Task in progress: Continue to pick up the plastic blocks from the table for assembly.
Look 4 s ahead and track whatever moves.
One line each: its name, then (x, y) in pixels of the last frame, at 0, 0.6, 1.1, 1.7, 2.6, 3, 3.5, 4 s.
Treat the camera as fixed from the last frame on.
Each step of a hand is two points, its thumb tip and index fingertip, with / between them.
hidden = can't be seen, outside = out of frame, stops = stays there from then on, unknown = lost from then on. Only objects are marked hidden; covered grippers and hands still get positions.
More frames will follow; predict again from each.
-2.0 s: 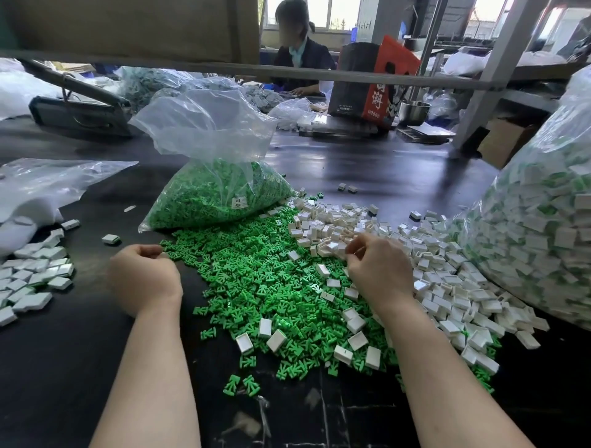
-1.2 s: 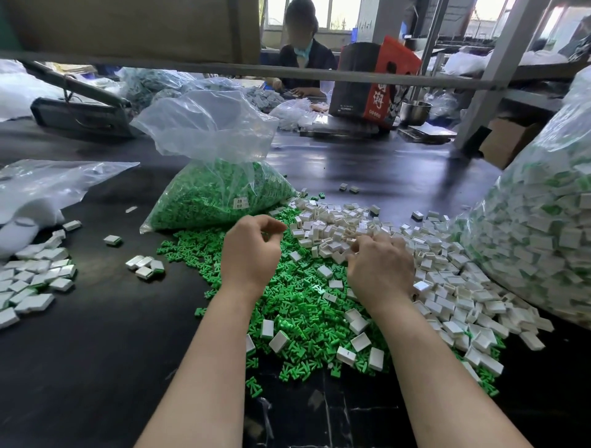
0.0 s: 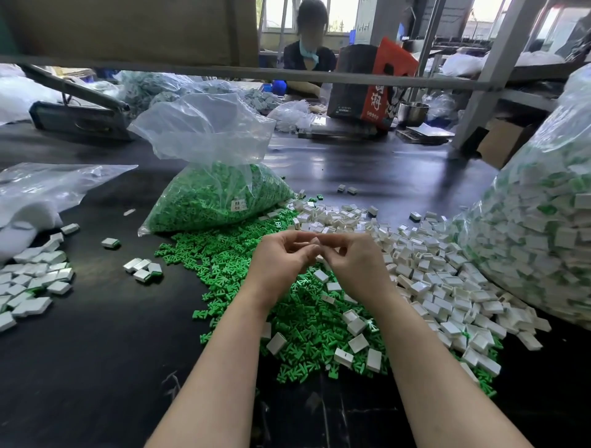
white plastic block shell: (315, 242) (306, 236) (301, 237) (306, 229) (312, 232) (313, 236) stops
left hand: (318, 248)/(320, 240) (315, 241)/(300, 238) (304, 230)/(291, 232) (307, 233)/(301, 224) (315, 238)/(311, 234) (314, 240)/(311, 236) stops
right hand: (318, 244)/(312, 233) (306, 267)/(306, 265) (326, 240)/(322, 240) (324, 236)/(317, 225) (323, 228)/(324, 228) (324, 234)/(324, 236) (320, 236)/(320, 237) (315, 235)/(314, 239)

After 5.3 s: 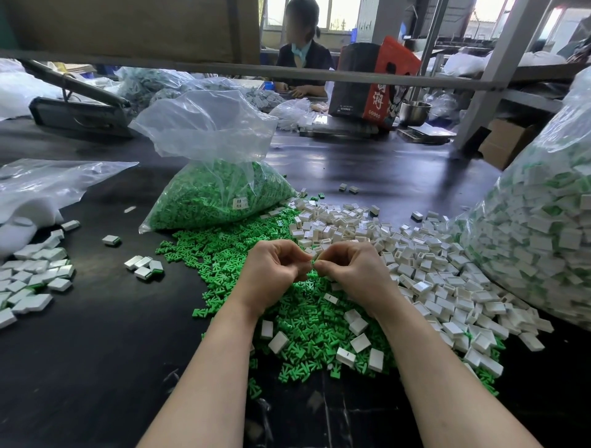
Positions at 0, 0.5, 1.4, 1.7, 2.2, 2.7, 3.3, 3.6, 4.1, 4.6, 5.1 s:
white plastic block shell: (310, 260) (310, 260) (313, 244) (313, 246) (311, 252) (311, 251) (312, 250) (315, 246) hidden hidden hidden
green plastic clip: (314, 262) (313, 262) (319, 244) (316, 248) (314, 253) (315, 251) (316, 249) (319, 245) (322, 242) hidden hidden
left hand: (308, 268)/(312, 262) (307, 267)/(311, 261) (314, 249)/(315, 240) (312, 249)/(314, 241) (309, 254)/(315, 246) (308, 258)/(313, 251) (309, 254)/(312, 248) (318, 250)/(317, 244) (321, 244)/(319, 244) (323, 247)/(323, 244) (325, 249)/(325, 245)
right hand: (314, 265)/(315, 267) (313, 264)/(314, 265) (321, 248)/(323, 241) (317, 249)/(318, 244) (315, 255)/(315, 258) (312, 260)/(314, 261) (312, 256)/(313, 256) (332, 226)/(319, 248) (323, 228)/(307, 257) (320, 237)/(302, 254) (320, 236)/(306, 258)

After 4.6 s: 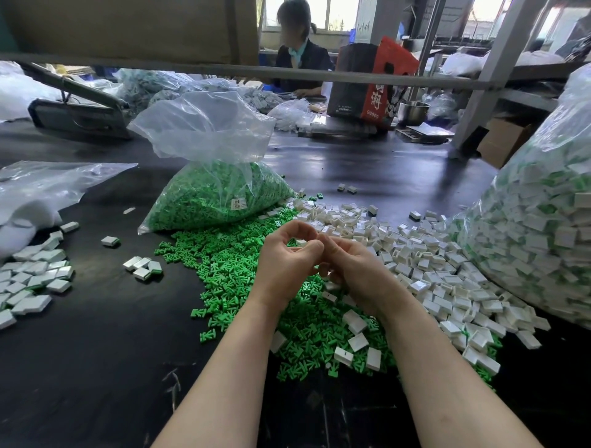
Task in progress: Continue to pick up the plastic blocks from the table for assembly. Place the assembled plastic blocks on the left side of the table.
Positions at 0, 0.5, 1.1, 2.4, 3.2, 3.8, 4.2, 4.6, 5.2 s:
white plastic block shell: hidden hidden hidden hidden (311, 247) (302, 242) (303, 243) (298, 234) (307, 235)
left hand: (320, 246)/(320, 243) (323, 249)/(322, 245) (317, 246)/(317, 244) (170, 262)/(163, 249) (312, 255)/(311, 245) (306, 244)/(300, 239) (293, 235)/(284, 228) (303, 237)/(300, 232) (311, 237)/(317, 232)
right hand: (318, 236)/(300, 254) (318, 236)/(304, 257) (318, 233)/(301, 257) (310, 274)/(321, 271) (321, 242)/(320, 237) (304, 274)/(307, 271) (312, 252)/(313, 241) (319, 241)/(318, 231) (320, 235)/(320, 228)

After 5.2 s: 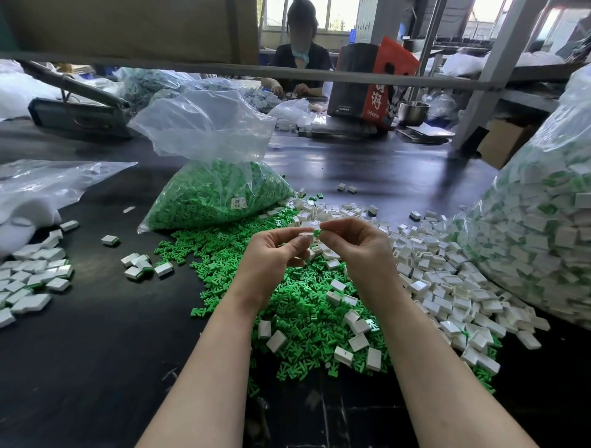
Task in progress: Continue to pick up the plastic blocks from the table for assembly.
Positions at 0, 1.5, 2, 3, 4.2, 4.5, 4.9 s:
white plastic block shell: (307, 235) (310, 254) (311, 258) (310, 253) (310, 248) stops
green plastic clip: (318, 233) (314, 256) (314, 260) (314, 255) (317, 249) stops
left hand: (312, 236)/(317, 232) (308, 260)/(310, 258) (309, 263)/(314, 257) (309, 258)/(315, 253) (312, 255)/(314, 243) (312, 249)/(312, 246) (309, 248)/(310, 243)
right hand: (321, 235)/(321, 228) (313, 261)/(313, 260) (314, 265)/(313, 263) (313, 261)/(314, 262) (320, 249)/(319, 253) (321, 247)/(323, 240) (321, 247)/(323, 240)

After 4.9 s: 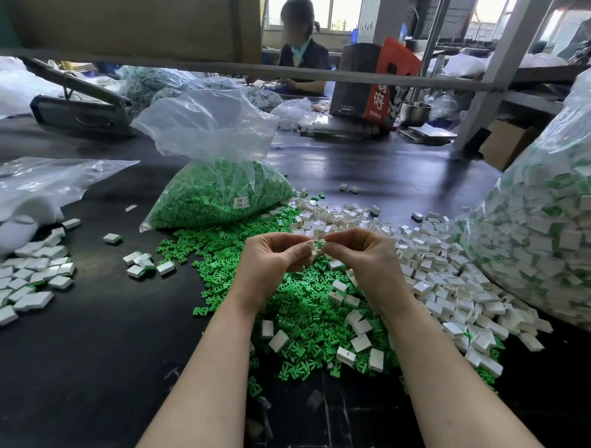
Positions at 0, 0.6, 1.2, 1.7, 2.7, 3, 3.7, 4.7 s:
left hand: (312, 248)/(312, 243) (312, 253)/(313, 249) (311, 248)/(312, 265) (316, 251)/(321, 262) (320, 255)/(335, 261) (320, 255)/(332, 264) (320, 261)/(328, 271) (318, 255)/(318, 268)
right hand: (323, 248)/(325, 240) (316, 253)/(314, 259) (319, 249)/(321, 271) (320, 250)/(329, 272) (318, 257)/(322, 275) (318, 258)/(322, 278) (317, 264)/(324, 280) (316, 252)/(324, 284)

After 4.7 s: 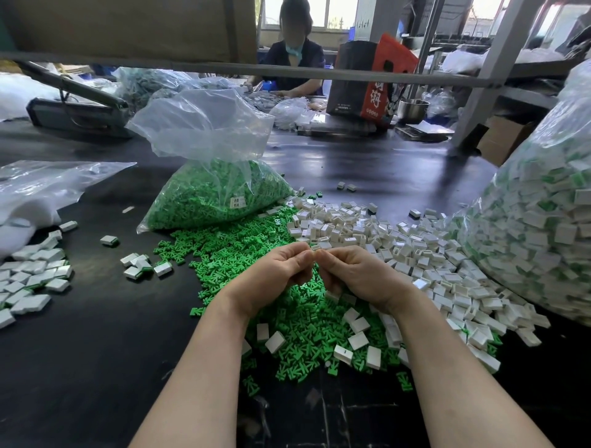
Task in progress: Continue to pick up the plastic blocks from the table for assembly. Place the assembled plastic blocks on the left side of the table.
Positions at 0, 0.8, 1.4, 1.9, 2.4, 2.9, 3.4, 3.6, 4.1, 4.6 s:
left hand: (315, 253)/(315, 267) (319, 241)/(324, 234) (316, 238)/(322, 234) (310, 244)/(318, 246) (319, 242)/(329, 246) (318, 241)/(328, 245) (297, 233)/(300, 233) (250, 230)/(245, 227) (162, 265)/(158, 253) (234, 229)/(237, 224)
right hand: (313, 251)/(321, 283) (330, 223)/(307, 266) (321, 225)/(300, 255) (313, 235)/(292, 256) (314, 230)/(311, 264) (318, 227)/(310, 261) (331, 220)/(313, 259) (335, 220)/(319, 258) (332, 235)/(334, 250) (327, 254)/(328, 247)

